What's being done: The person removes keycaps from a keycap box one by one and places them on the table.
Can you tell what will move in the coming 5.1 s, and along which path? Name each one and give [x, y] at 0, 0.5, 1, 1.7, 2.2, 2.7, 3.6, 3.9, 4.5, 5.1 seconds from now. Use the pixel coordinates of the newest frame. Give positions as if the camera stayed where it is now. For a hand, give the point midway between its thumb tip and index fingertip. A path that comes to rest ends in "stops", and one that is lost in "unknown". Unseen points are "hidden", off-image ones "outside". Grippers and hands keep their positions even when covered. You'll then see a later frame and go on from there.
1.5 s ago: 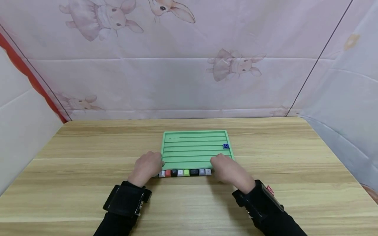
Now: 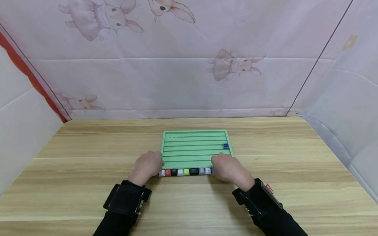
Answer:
right hand: [214, 171] [214, 171] [214, 170] [216, 169] [225, 163] unknown

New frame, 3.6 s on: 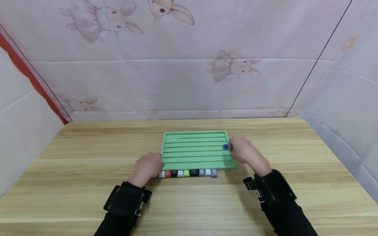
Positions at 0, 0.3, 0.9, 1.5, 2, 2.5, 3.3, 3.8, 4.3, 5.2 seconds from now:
dark blue keycap: [226, 147] [226, 147] [226, 147] [225, 147] [226, 146] [228, 149] [225, 158] stops
right hand: [230, 152] [229, 147] [224, 143] [227, 148] [226, 147] [229, 150] [225, 159] [224, 158] [224, 159] [222, 161]

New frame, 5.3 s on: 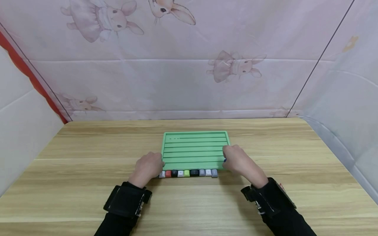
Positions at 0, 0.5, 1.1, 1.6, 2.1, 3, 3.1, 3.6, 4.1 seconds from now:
dark blue keycap: [225, 161] [224, 165] [223, 169] [222, 169] [222, 170] [220, 171] [220, 171] [222, 173] hidden
right hand: [223, 162] [223, 165] [222, 169] stops

